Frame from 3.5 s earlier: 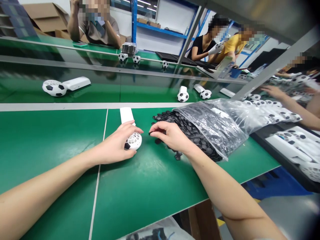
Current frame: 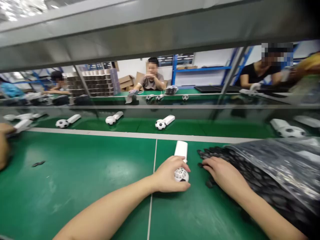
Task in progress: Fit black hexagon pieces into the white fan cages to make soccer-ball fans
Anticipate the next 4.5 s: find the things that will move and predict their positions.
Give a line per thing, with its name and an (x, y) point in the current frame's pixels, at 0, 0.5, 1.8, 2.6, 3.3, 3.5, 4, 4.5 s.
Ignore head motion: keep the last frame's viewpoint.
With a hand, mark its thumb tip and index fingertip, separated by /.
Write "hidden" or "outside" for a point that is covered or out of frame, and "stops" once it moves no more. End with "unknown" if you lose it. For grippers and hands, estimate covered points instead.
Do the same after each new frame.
white soccer-ball handheld fan: (181, 164) (184, 163) (191, 167) (168, 121) (183, 127) stops
white soccer-ball handheld fan: (114, 119) (114, 119) (114, 119) (114, 119) (136, 130) (148, 155) (174, 167) (175, 168)
black hexagon piece: hidden (202, 164) (187, 178) hidden hidden hidden hidden hidden
black hexagon piece: hidden hidden hidden hidden hidden hidden (197, 166) (185, 178)
left hand: (189, 188)/(190, 173) (186, 184)/(188, 168) (186, 180)/(187, 170) (160, 122)/(156, 121) (143, 140)/(141, 132) (152, 166)/(158, 151) (191, 181)/(178, 159) (190, 183)/(185, 157)
right hand: (206, 165)/(203, 166) (206, 164)/(202, 162) (186, 178)/(189, 178) (205, 175)/(201, 175) (208, 172)/(204, 173) (202, 168)/(196, 167) (198, 168)/(195, 168) (187, 179)/(189, 177)

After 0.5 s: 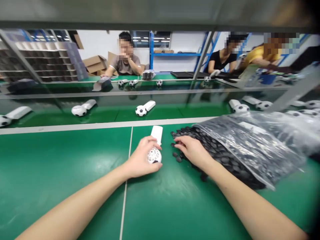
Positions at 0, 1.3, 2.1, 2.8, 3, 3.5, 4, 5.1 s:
white soccer-ball handheld fan: (155, 147) (162, 150) (139, 106) (152, 111) stops
white soccer-ball handheld fan: (83, 108) (83, 108) (83, 108) (109, 121) (124, 145) (150, 152) (150, 153) (146, 150)
black hexagon piece: (174, 145) (159, 160) hidden hidden hidden hidden hidden hidden
black hexagon piece: hidden hidden hidden hidden hidden (168, 148) (158, 160) (149, 157)
left hand: (159, 165)/(161, 151) (158, 162)/(160, 153) (134, 109)/(131, 109) (116, 130)/(114, 122) (126, 156)/(133, 140) (163, 162)/(153, 144) (162, 163)/(159, 141) (144, 154)/(158, 142)
right hand: (177, 144)/(174, 143) (159, 160)/(161, 160) (176, 154)/(173, 154) (179, 151)/(175, 152) (173, 148)/(168, 149) (169, 149)/(167, 149) (159, 161)/(161, 159) (179, 161)/(178, 161)

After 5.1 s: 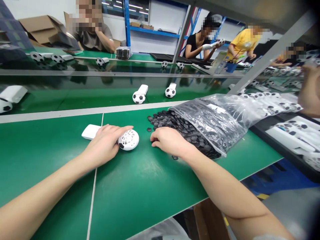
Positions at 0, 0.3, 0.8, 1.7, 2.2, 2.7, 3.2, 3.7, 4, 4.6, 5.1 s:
white soccer-ball handheld fan: (120, 137) (119, 138) (117, 138) (120, 140) (123, 136) (127, 135) (127, 134) (128, 133) (130, 134) stops
black hexagon piece: hidden hidden (134, 146) (133, 148) (126, 149) (121, 149) (122, 148) (121, 148) hidden hidden hidden
black hexagon piece: hidden hidden hidden hidden hidden (137, 141) (132, 147) (132, 146) (132, 148) (126, 147) hidden
left hand: (115, 143)/(132, 128) (119, 145)/(134, 128) (137, 152)/(134, 129) (138, 152)/(135, 132) (135, 152)/(136, 135) (133, 153)/(136, 134) (137, 151)/(136, 135) (134, 150)/(137, 136) (138, 154)/(138, 137) (132, 151)/(131, 132) (129, 151)/(131, 133)
right hand: (154, 145)/(153, 145) (156, 140)/(151, 143) (136, 145)/(135, 146) (139, 134)/(137, 129) (149, 132)/(148, 132) (140, 140)/(136, 142) (134, 147)/(132, 146) (132, 147)/(137, 144) (150, 141)/(152, 135) (158, 135)/(155, 136) (156, 132)/(154, 137)

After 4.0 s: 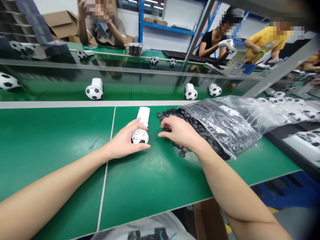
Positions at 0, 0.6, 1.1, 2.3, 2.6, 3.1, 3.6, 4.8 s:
white soccer-ball handheld fan: (141, 129) (144, 128) (143, 128) (143, 130) (143, 130) (143, 130) (143, 130) (123, 95)
white soccer-ball handheld fan: hidden (33, 82) (33, 82) (33, 82) (33, 82) (33, 82) (33, 82) (58, 80)
black hexagon piece: (142, 141) (137, 140) hidden (132, 140) (133, 141) (132, 140) hidden hidden
black hexagon piece: hidden hidden hidden (149, 135) (146, 138) (143, 138) (142, 137) hidden
left hand: (148, 148)/(149, 132) (143, 145)/(143, 127) (140, 144)/(142, 128) (138, 142)/(144, 129) (139, 143)/(144, 129) (144, 139)/(144, 129) (139, 139)/(141, 129) (71, 91)/(70, 88)
right hand: (159, 137)/(162, 132) (167, 132)/(164, 133) (166, 130)/(163, 134) (153, 135)/(148, 134) (149, 139)/(147, 140) (144, 137)/(146, 136) (144, 134)/(149, 129) (163, 130)/(159, 129)

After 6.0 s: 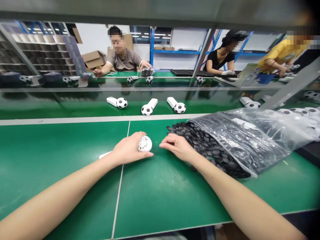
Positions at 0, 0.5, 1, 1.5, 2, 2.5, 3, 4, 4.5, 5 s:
white soccer-ball handheld fan: (139, 145) (147, 147) (146, 145) (148, 147) (148, 148) (151, 147) (146, 147) (144, 141) stops
black hexagon piece: hidden hidden (158, 148) (153, 152) (152, 155) (153, 153) (148, 152) (143, 148) stops
black hexagon piece: hidden hidden hidden hidden hidden hidden (168, 139) (156, 147) (152, 151) (152, 151)
left hand: (153, 153)/(147, 136) (152, 156)/(154, 135) (154, 156)/(152, 132) (156, 158)/(155, 135) (157, 157)/(156, 138) (158, 156)/(157, 139) (142, 150)/(157, 137) (156, 159)/(154, 136) (157, 157)/(154, 140) (158, 158)/(155, 139)
right hand: (160, 145)/(163, 149) (164, 140)/(164, 139) (161, 148)/(158, 145) (157, 153)/(154, 153) (154, 156)/(156, 145) (154, 153)/(153, 138) (170, 137)/(170, 137) (158, 147)/(158, 147) (153, 152)/(154, 139) (166, 137)/(165, 136)

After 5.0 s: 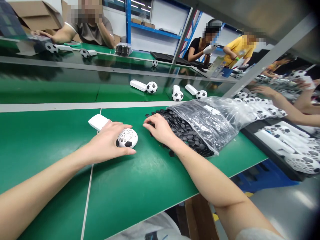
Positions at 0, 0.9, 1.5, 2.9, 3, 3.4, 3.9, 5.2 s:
white soccer-ball handheld fan: (119, 133) (122, 130) (127, 133) (126, 132) (126, 132) (126, 130) (125, 127) (128, 134)
black hexagon piece: hidden hidden hidden (130, 146) (128, 146) (129, 144) (126, 139) (116, 146)
left hand: (135, 150)/(131, 129) (130, 146)/(132, 131) (129, 153)/(134, 134) (132, 152)/(136, 132) (134, 152)/(136, 133) (133, 147)/(132, 120) (129, 144)/(129, 121) (121, 150)/(131, 134)
right hand: (144, 126)/(143, 125) (148, 124)/(145, 122) (156, 125)/(153, 125) (132, 145)/(129, 147) (131, 144)/(128, 145) (130, 144)/(130, 131) (151, 129)/(152, 126) (144, 129)/(140, 128)

